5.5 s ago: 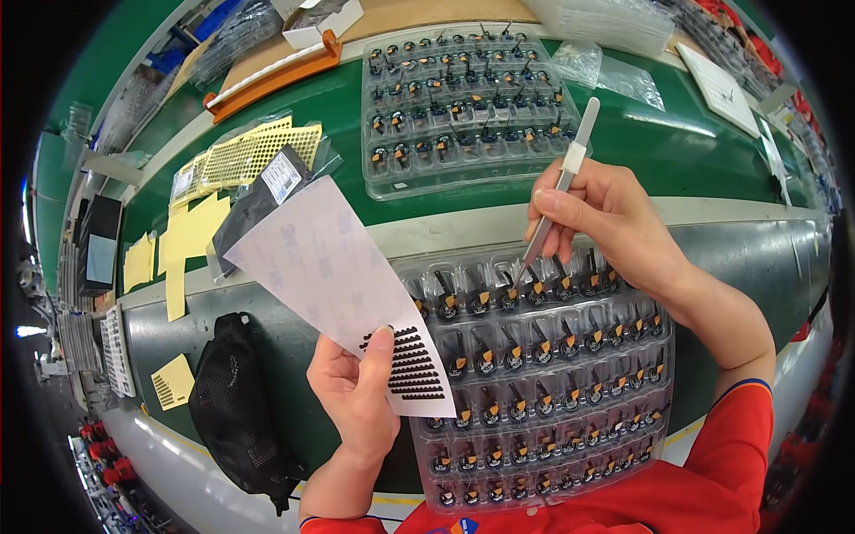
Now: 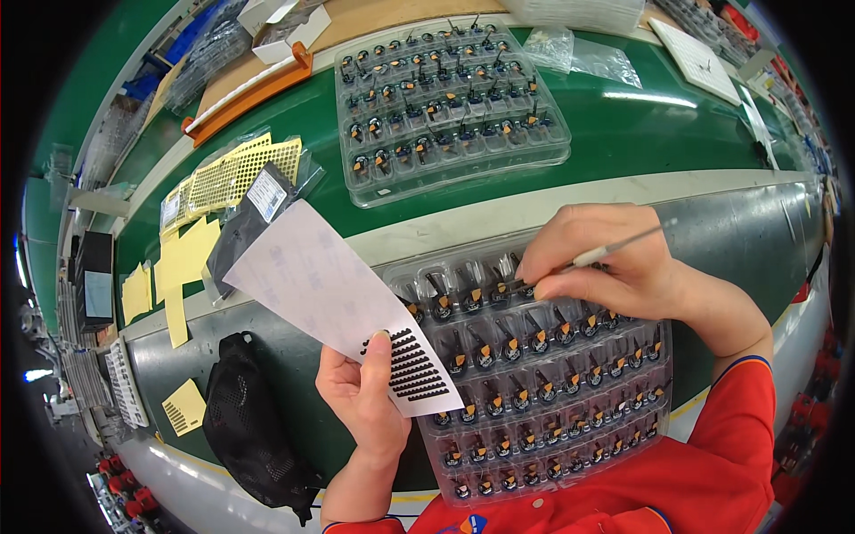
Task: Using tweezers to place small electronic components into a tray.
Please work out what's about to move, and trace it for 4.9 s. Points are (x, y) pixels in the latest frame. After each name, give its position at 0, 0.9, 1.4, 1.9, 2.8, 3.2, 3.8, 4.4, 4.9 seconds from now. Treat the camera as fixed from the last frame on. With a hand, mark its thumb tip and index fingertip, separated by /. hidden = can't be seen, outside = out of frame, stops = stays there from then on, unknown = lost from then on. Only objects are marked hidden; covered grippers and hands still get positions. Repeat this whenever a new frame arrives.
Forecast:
metal tweezers: (594, 255) (619, 312) (611, 310) (612, 304) (561, 265) (544, 281) (535, 251) (513, 184) (520, 192)
white sheet of black adhesive pads: hidden (327, 312) (326, 309) (352, 311) (406, 314) (421, 325) (402, 320) (338, 306) (335, 308)
right hand: (543, 296)/(542, 275) (568, 333)/(564, 311) (559, 327)/(555, 304) (562, 326)/(558, 303) (539, 292)/(515, 290) (515, 318)/(498, 312) (523, 256)/(507, 262) (498, 193)/(494, 204) (504, 203)/(500, 215)

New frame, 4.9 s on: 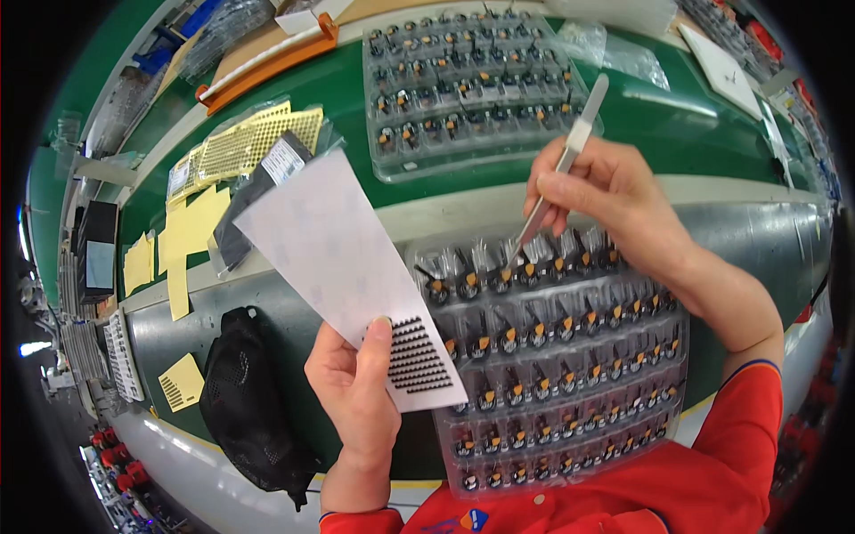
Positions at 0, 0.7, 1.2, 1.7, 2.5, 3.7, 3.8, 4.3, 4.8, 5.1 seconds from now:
metal tweezers: (561, 168) (561, 169) (563, 168) (565, 172) (577, 182) (580, 188) (582, 188) (613, 251) (576, 175) (521, 184)
white sheet of black adhesive pads: (354, 278) (359, 279) (354, 280) (355, 283) (356, 279) (357, 282) (357, 282) (350, 282) (367, 316) (369, 309)
right hand: (545, 178)/(538, 191) (549, 175)/(541, 187) (545, 183)/(538, 195) (547, 188)/(540, 197) (556, 200)/(547, 204) (557, 210)/(548, 212) (557, 212)/(549, 214) (559, 258)/(552, 250) (548, 209)/(550, 194) (515, 221)/(522, 202)

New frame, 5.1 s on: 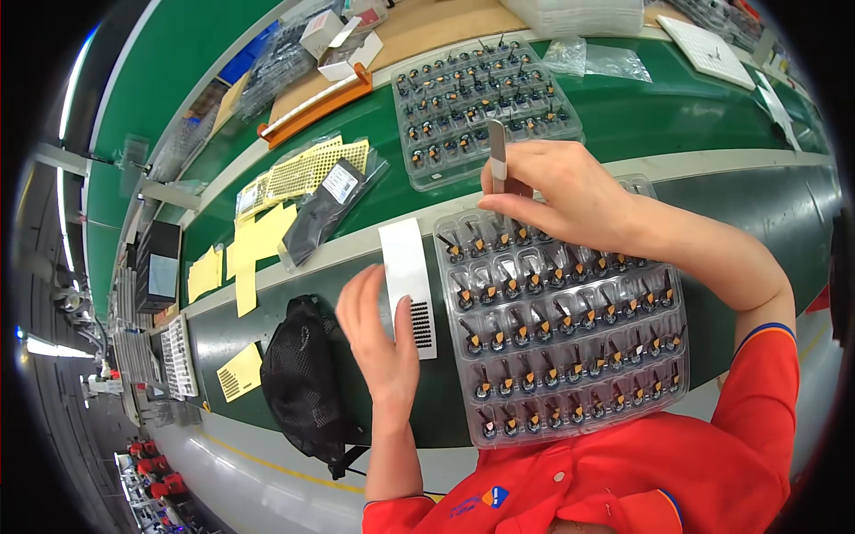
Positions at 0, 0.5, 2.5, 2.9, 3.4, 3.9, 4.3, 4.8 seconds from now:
metal tweezers: (498, 174) (523, 154) hidden (581, 186) (607, 130) (514, 212) (498, 182) (496, 209)
small black component with orange tab: (502, 242) (502, 242) (516, 279) (517, 280) (518, 280) (509, 288) (502, 241) (500, 240)
left hand: (398, 299)/(377, 274) (462, 262)/(456, 235) (527, 297)/(511, 265) (528, 297)/(510, 267) (526, 299)/(511, 268) (518, 304)/(501, 266) (376, 285)/(367, 269) (402, 300)/(378, 289)
right hand: (498, 199)/(501, 186) (507, 172)/(508, 178) unknown

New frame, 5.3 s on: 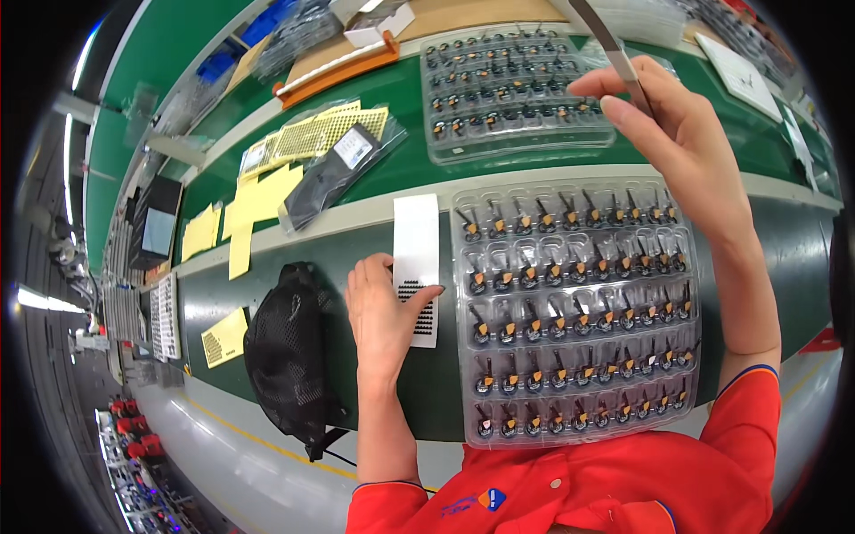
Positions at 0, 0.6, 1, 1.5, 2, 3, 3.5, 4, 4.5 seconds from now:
metal tweezers: (623, 67) (814, 200) (791, 167) (757, 132) (721, 103) (625, 128) (688, 68) (653, 169) (616, 192)
white sheet of black adhesive pads: (417, 268) (417, 268) (417, 268) (417, 268) (417, 268) (415, 264) (353, 256) (497, 238) (512, 236)
left hand: (436, 292)/(394, 266) (425, 294)/(391, 261) (415, 297)/(393, 258) (415, 301)/(394, 259) (423, 301)/(395, 253) (419, 303)/(381, 273) (365, 269)/(355, 256) (490, 254)/(492, 221) (511, 269)/(508, 236)
right hand: (613, 110)/(594, 91) (724, 131)/(706, 28) (713, 123)/(686, 45) (709, 147)/(672, 79) (683, 152)/(632, 103) (622, 148)/(610, 128) (657, 86)/(634, 88) (636, 178)/(619, 179) (589, 228)/(578, 210)

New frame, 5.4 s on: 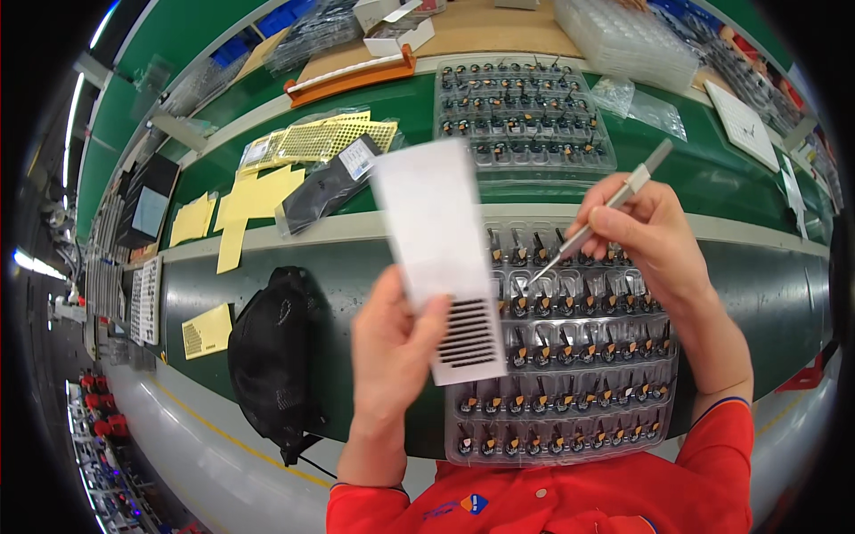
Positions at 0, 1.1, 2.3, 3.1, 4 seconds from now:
metal tweezers: (604, 211) (540, 183) (538, 180) (537, 184) hidden
white sheet of black adhesive pads: (442, 260) (336, 267) (342, 259) hidden hidden
left hand: (439, 298)/(431, 262) (346, 304)/(336, 277) (347, 285)/(343, 265) unknown
right hand: (594, 212)/(584, 215) (522, 199)/(525, 202) (519, 204)/(521, 205) (520, 206)/(521, 205) unknown

